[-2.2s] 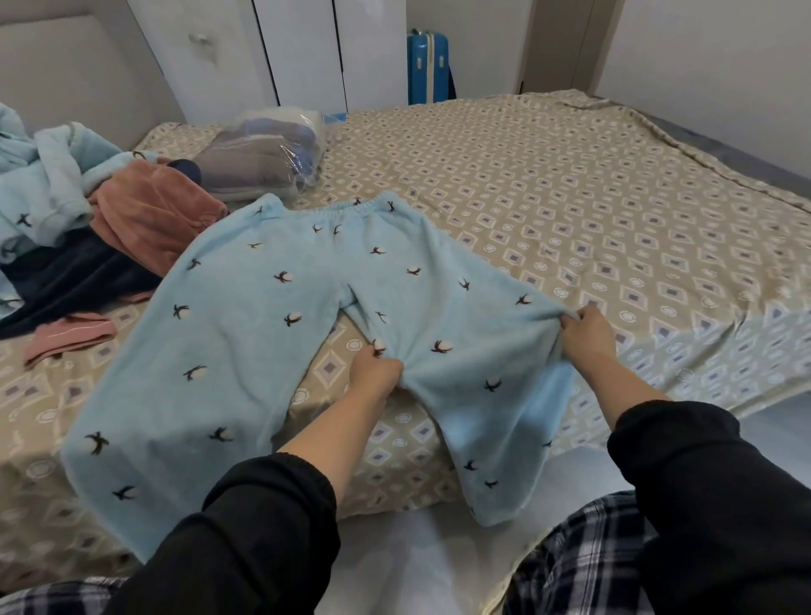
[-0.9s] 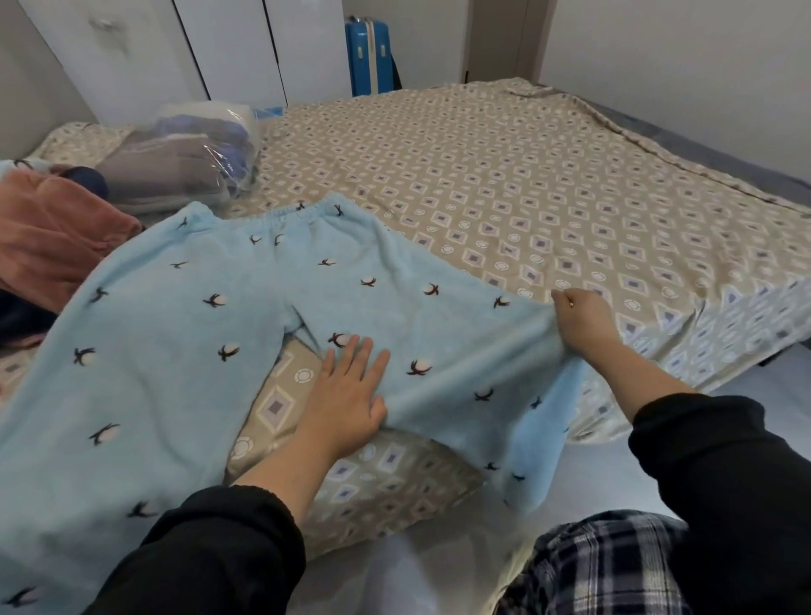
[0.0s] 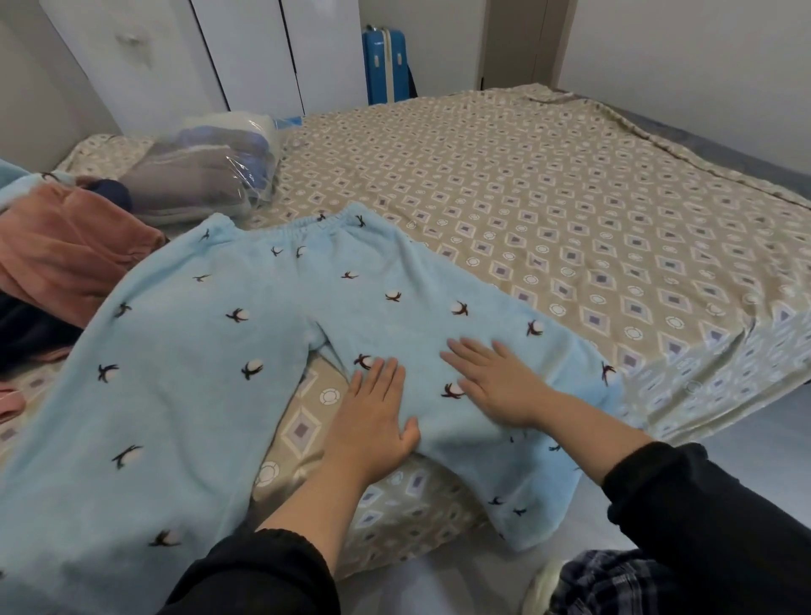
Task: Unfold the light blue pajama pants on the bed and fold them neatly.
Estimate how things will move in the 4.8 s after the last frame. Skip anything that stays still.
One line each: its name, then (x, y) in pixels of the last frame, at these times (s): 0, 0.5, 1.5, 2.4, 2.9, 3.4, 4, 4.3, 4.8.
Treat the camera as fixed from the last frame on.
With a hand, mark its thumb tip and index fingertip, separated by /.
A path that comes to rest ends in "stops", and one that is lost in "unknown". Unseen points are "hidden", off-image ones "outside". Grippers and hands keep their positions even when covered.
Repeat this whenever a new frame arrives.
light blue pajama pants: (312, 304) (310, 314) (300, 317) (326, 321) (320, 314) (323, 319) (325, 323) (325, 322) (311, 317)
left hand: (414, 413)/(399, 357) (355, 424)/(355, 389) (274, 414)/(274, 373) (300, 305)/(303, 276) (300, 305)/(299, 276) (298, 304)/(292, 276) (296, 304)/(291, 275) (300, 304)/(292, 278) (291, 373)/(284, 343)
right hand: (460, 366)/(446, 336) (452, 362)/(457, 332) (379, 374)/(372, 347) (394, 241)/(407, 242) (341, 262)/(337, 247) (335, 270)/(327, 253) (336, 239)/(342, 219) (336, 280)/(340, 259) (363, 350)/(365, 321)

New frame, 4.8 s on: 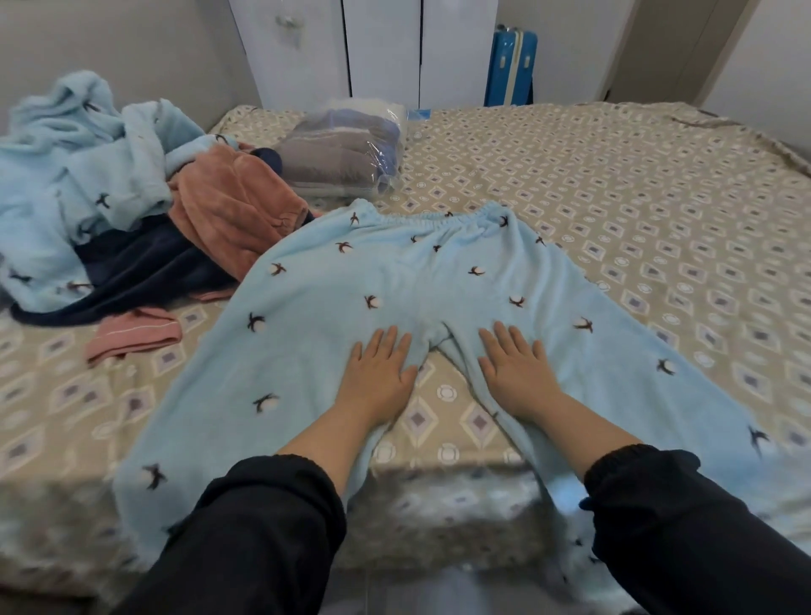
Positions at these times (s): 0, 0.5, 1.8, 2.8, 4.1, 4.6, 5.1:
light blue pajama pants: (436, 309) (426, 320) (410, 324) (411, 329) (489, 398) (506, 400) (592, 402)
left hand: (410, 360)/(404, 329) (262, 491)/(267, 433) (160, 508)/(155, 505) (269, 474)/(292, 433) (389, 441)/(427, 461) (412, 453)/(425, 447) (544, 449)/(530, 448)
right hand: (483, 354)/(484, 325) (407, 422)/(425, 383) (330, 465)/(334, 410) (365, 452)/(385, 457) (498, 407)/(486, 424) (557, 416)/(543, 426) (764, 430)/(750, 435)

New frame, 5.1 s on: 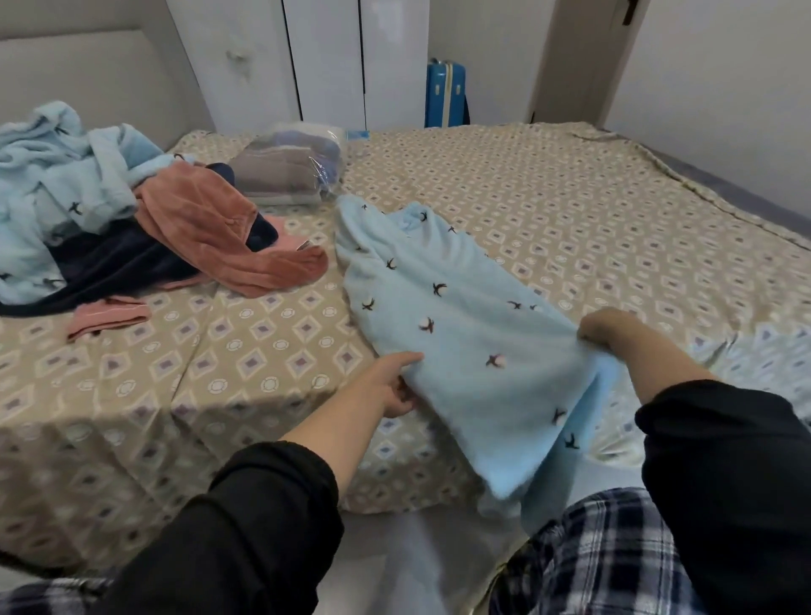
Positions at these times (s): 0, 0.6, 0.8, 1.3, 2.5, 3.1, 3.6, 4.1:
light blue pajama pants: (469, 330) (483, 320) (480, 323) (484, 324) (477, 321) (493, 313) (467, 295) (357, 270)
left hand: (432, 361)/(426, 366) (434, 323)/(432, 317) (439, 341)/(435, 338) (429, 350)/(427, 349) (422, 311)/(395, 263) (486, 255)/(475, 241) (395, 179)/(378, 185) (267, 127)/(241, 132)
right hand: (580, 336)/(577, 343) (583, 294)/(583, 309) (584, 314)/(586, 324) (589, 295)/(587, 305) (534, 286)/(540, 296) (520, 248)/(550, 253) (509, 155)/(555, 189) (357, 87)/(413, 98)

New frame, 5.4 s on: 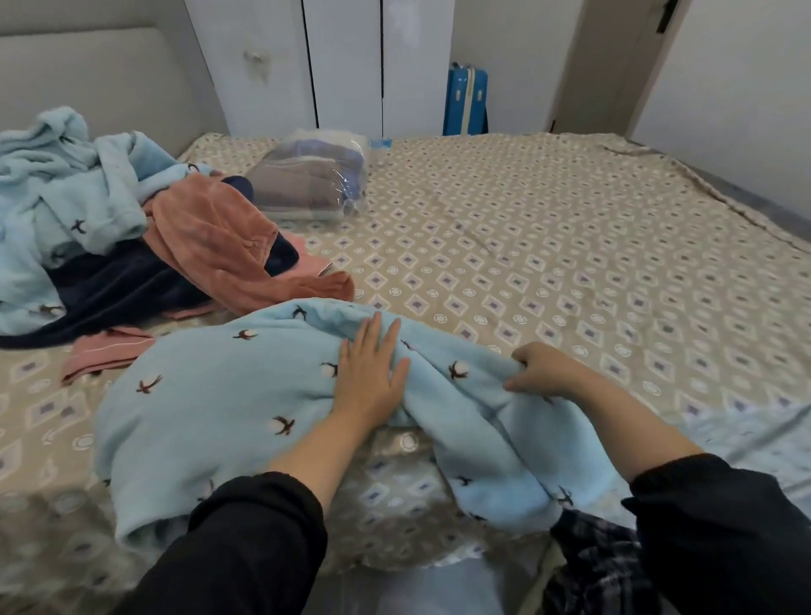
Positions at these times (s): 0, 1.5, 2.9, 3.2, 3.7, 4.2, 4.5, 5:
light blue pajama pants: (336, 387) (339, 372) (343, 359) (371, 359) (381, 345) (363, 347) (366, 347) (432, 337)
left hand: (404, 355)/(393, 317) (395, 367)/(387, 331) (400, 374)/(393, 370) (387, 309)/(386, 292) (386, 273)/(381, 278) (445, 319)/(442, 296) (458, 333)/(451, 308) (521, 318)/(519, 295)
right hand: (512, 386)/(520, 380) (442, 373)/(479, 389) (557, 294)/(587, 288) (563, 310)/(575, 322) (566, 272)/(565, 266) (571, 300)/(586, 317) (558, 299)/(583, 305) (651, 257)/(668, 267)

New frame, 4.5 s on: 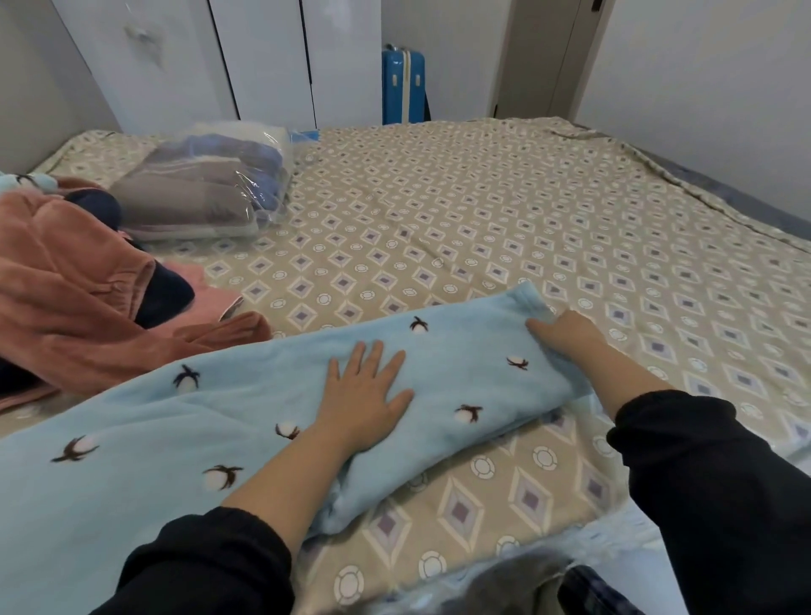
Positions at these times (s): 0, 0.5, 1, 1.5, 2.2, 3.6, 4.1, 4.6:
light blue pajama pants: (291, 412) (380, 386) (417, 381) (370, 412) (416, 443) (324, 479) (329, 481) (289, 524)
left hand: (411, 388)/(400, 347) (489, 354)/(483, 322) (515, 363)/(496, 327) (449, 438)/(439, 393) (27, 579)/outside outside outside outside
right hand: (530, 321)/(558, 323) (633, 263)/(653, 274) (545, 339)/(551, 316) (494, 387)/(508, 354) (320, 476)/(338, 424) (76, 605)/(51, 559) (188, 315)/(174, 331) (0, 521)/outside

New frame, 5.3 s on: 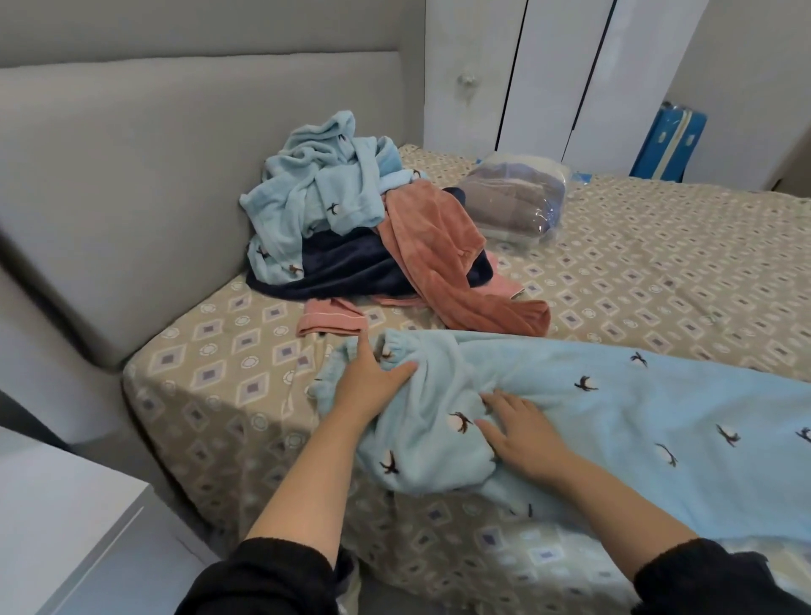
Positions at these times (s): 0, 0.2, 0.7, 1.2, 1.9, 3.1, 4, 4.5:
light blue pajama pants: (596, 431) (574, 436) (552, 424) (527, 396) (487, 373) (524, 438) (523, 430) (534, 427)
left hand: (413, 361)/(365, 329) (388, 372)/(399, 360) (370, 386)/(348, 400) (327, 375)/(319, 396) (333, 389)/(320, 348) (413, 359)/(399, 338) (417, 359)/(398, 333) (462, 386)/(452, 356)
right hand: (477, 417)/(479, 394) (498, 353)/(491, 334) (475, 348)/(495, 374) (369, 357)/(389, 362) (354, 331)/(372, 350) (476, 337)/(482, 334) (526, 315)/(537, 329) (557, 376)/(560, 353)

